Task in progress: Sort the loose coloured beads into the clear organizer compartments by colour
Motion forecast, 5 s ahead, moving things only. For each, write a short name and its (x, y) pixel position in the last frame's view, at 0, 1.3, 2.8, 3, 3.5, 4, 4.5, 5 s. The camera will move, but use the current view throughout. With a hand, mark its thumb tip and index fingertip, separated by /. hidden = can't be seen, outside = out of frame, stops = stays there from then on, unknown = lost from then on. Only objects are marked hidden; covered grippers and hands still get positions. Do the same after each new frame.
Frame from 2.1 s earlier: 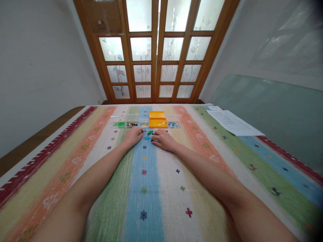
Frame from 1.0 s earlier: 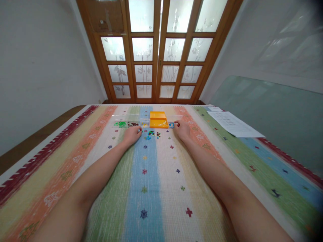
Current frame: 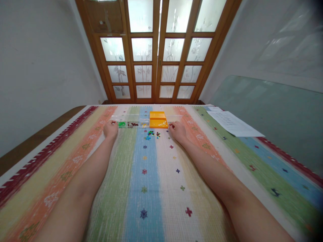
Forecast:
green bead: hidden hidden (138, 129) (135, 126) (121, 122) hidden hidden hidden
blue bead: hidden hidden (166, 127) (172, 123) (176, 123) hidden hidden hidden
left hand: (116, 124)/(116, 124) (146, 137)/(150, 137) (139, 131)/(140, 130) (134, 128)/(135, 127) (122, 123)/(122, 123) (116, 123)/(116, 123) (116, 123)/(116, 123) (135, 127)/(136, 126)
right hand: (171, 126)/(169, 127) (163, 131)/(162, 131) (164, 129)/(164, 130) (173, 124)/(173, 125) (177, 124)/(177, 125) (177, 124)/(176, 124) (175, 124)/(175, 124) (168, 128)/(166, 127)

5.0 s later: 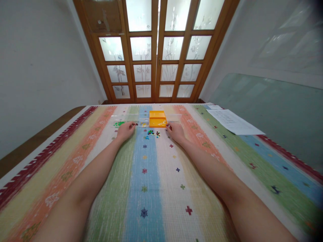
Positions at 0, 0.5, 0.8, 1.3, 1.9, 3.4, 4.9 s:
green bead: hidden hidden (145, 132) (144, 132) (139, 128) (119, 122) hidden
white bead: hidden hidden hidden hidden (157, 138) (164, 124) hidden
left hand: (134, 126)/(135, 126) (145, 135)/(148, 134) (143, 135)/(146, 133) (143, 134)/(145, 134) (139, 130)/(140, 130) (120, 123)/(120, 122) (141, 131)/(144, 131)
right hand: (168, 127)/(166, 127) (166, 129)/(164, 129) (162, 133)/(160, 133) (160, 136)/(158, 138) (159, 139)/(157, 140) (166, 126)/(164, 124) (158, 138)/(158, 140)

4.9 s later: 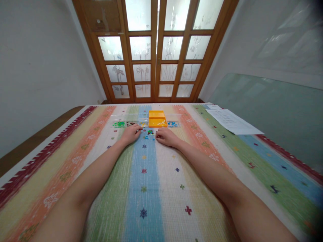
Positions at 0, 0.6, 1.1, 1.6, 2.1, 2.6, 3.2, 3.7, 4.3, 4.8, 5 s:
white bead: (156, 136) (163, 125) hidden hidden hidden hidden hidden hidden hidden hidden hidden
green bead: hidden hidden hidden (144, 132) (141, 130) (123, 122) hidden hidden hidden hidden hidden
left hand: (141, 131)/(143, 131) (146, 135)/(151, 132) (145, 134)/(149, 133) (143, 134)/(145, 133) (141, 132)/(143, 132) (124, 122)/(125, 121) (121, 124)/(123, 123) (124, 124)/(125, 126) (122, 122)/(121, 125) (122, 124)/(122, 126) (120, 121)/(123, 123)
right hand: (157, 138)/(157, 140) (165, 127)/(163, 125) (166, 126)/(163, 121) (161, 131)/(158, 131) (154, 140)/(153, 140) (157, 136)/(154, 137) stops

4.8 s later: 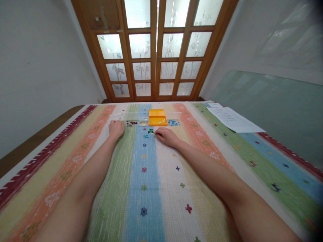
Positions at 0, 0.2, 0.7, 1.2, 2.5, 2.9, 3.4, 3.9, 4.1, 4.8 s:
blue bead: hidden (155, 134) (155, 132) (173, 120) hidden hidden hidden hidden hidden hidden
blue bead: hidden hidden hidden hidden (156, 132) (171, 120) hidden hidden hidden hidden
dark brown bead: hidden hidden hidden hidden hidden hidden hidden (144, 130) (145, 131) (133, 122)
left hand: (122, 123)/(122, 125) (120, 120)/(123, 122) (135, 121)/(140, 121) (143, 125)/(149, 126) (149, 136)/(152, 136) (147, 134)/(152, 132) (146, 133)/(151, 132) (144, 133)/(145, 133) (144, 133)/(145, 133) (133, 123)/(134, 123)
right hand: (157, 135)/(155, 136) (157, 135)/(155, 135) (158, 133)/(155, 134) (175, 121)/(172, 119) (158, 132)/(157, 133) (173, 121)/(171, 121) (175, 120)/(173, 119) (157, 133)/(156, 134) (153, 136)/(152, 135) (152, 138)/(150, 139)

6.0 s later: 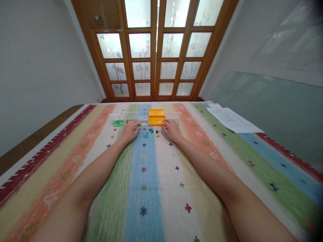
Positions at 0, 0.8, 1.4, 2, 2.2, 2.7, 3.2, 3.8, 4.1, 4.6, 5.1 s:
left hand: (139, 127)/(142, 126) (149, 134)/(152, 133) (147, 131)/(149, 133) (122, 117)/(126, 117) (113, 119)/(117, 118) (121, 119)/(124, 119) (133, 124)/(136, 125) (141, 130)/(143, 131) (145, 133)/(147, 132) (145, 134)/(146, 135) (144, 133)/(144, 134)
right hand: (162, 127)/(161, 123) (161, 128)/(160, 126) (161, 128)/(159, 126) (160, 129)/(158, 127) (160, 129)/(158, 128) (157, 131)/(155, 128) (152, 137)/(149, 136) (152, 137)/(148, 136) (152, 136)/(149, 137) (152, 138)/(149, 138) (161, 125)/(158, 124)

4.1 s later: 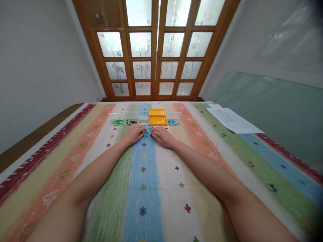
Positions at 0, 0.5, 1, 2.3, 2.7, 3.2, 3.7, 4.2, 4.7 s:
green bead: hidden (145, 132) (144, 132) (126, 120) hidden hidden hidden hidden hidden
white bead: hidden hidden hidden hidden hidden hidden (155, 133) (160, 125) hidden
left hand: (144, 133)/(147, 132) (145, 134)/(146, 134) (144, 133)/(144, 134) (128, 120)/(127, 121) (128, 121)/(128, 121) (142, 130)/(143, 129) (143, 133)/(146, 131) (144, 133)/(144, 133) (140, 128)/(140, 128)
right hand: (152, 135)/(149, 136) (152, 137)/(149, 138) (162, 125)/(158, 123) (160, 132)/(158, 134) (159, 132)/(158, 134) (158, 134)/(156, 135) (156, 134)/(154, 134) (161, 128)/(159, 128) (162, 128)/(161, 129)

